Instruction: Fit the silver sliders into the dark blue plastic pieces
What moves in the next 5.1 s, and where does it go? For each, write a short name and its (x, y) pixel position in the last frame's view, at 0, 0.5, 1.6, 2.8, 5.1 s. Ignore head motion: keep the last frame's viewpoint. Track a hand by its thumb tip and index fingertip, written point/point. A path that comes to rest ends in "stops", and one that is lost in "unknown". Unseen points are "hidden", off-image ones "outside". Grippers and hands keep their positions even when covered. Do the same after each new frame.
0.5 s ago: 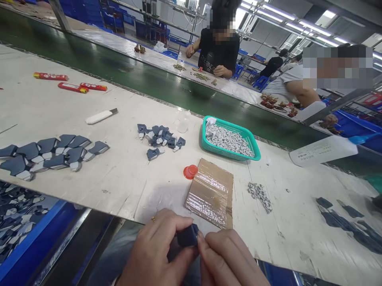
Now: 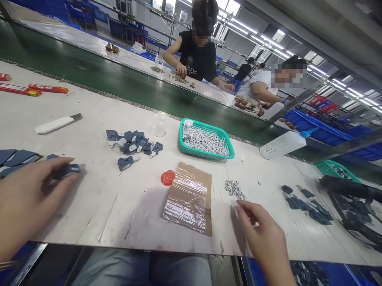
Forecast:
dark blue plastic piece: (127, 163) (127, 163) (127, 182) (151, 237) hidden
right hand: (240, 207)/(239, 205) (239, 196)/(239, 199) (224, 205)/(222, 208) (222, 209)/(220, 210) (246, 207)/(246, 209)

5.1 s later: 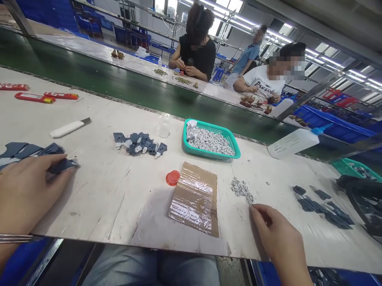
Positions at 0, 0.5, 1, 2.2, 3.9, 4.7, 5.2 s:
dark blue plastic piece: hidden hidden (124, 159) (161, 237) (175, 253) hidden hidden
small silver slider: hidden (232, 211) (241, 209) (203, 207) hidden hidden hidden
right hand: (253, 208)/(253, 210) (235, 215)/(236, 214) (249, 213)/(247, 213) (207, 210)/(203, 209) unknown

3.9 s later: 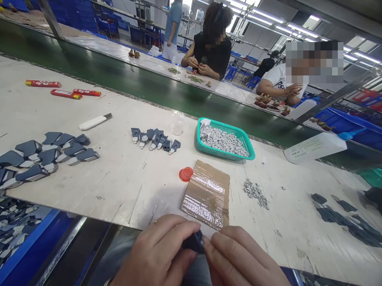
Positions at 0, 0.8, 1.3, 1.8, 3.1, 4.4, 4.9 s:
dark blue plastic piece: (194, 241) hidden hidden (91, 151) stops
dark blue plastic piece: hidden hidden hidden hidden (145, 166) (177, 232) (181, 229)
bunch of dark blue plastic pieces: (155, 140) (155, 140) (155, 140) (160, 140) (172, 154) stops
small silver slider: hidden hidden hidden (238, 204) (243, 213) (234, 211) (224, 196)

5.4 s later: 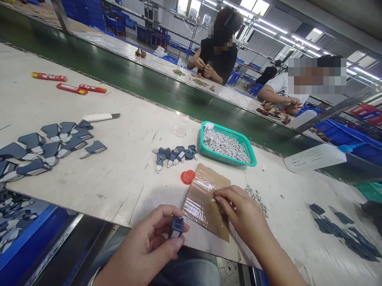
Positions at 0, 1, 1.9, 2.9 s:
dark blue plastic piece: (177, 226) (180, 230) (180, 222) (207, 221)
left hand: (185, 234)/(183, 218) (187, 240)/(185, 222) (185, 230)/(184, 213) (201, 224)/(218, 215)
right hand: (220, 196)/(216, 198) (228, 192)/(226, 202) (231, 182)/(232, 186) (231, 179)/(230, 183)

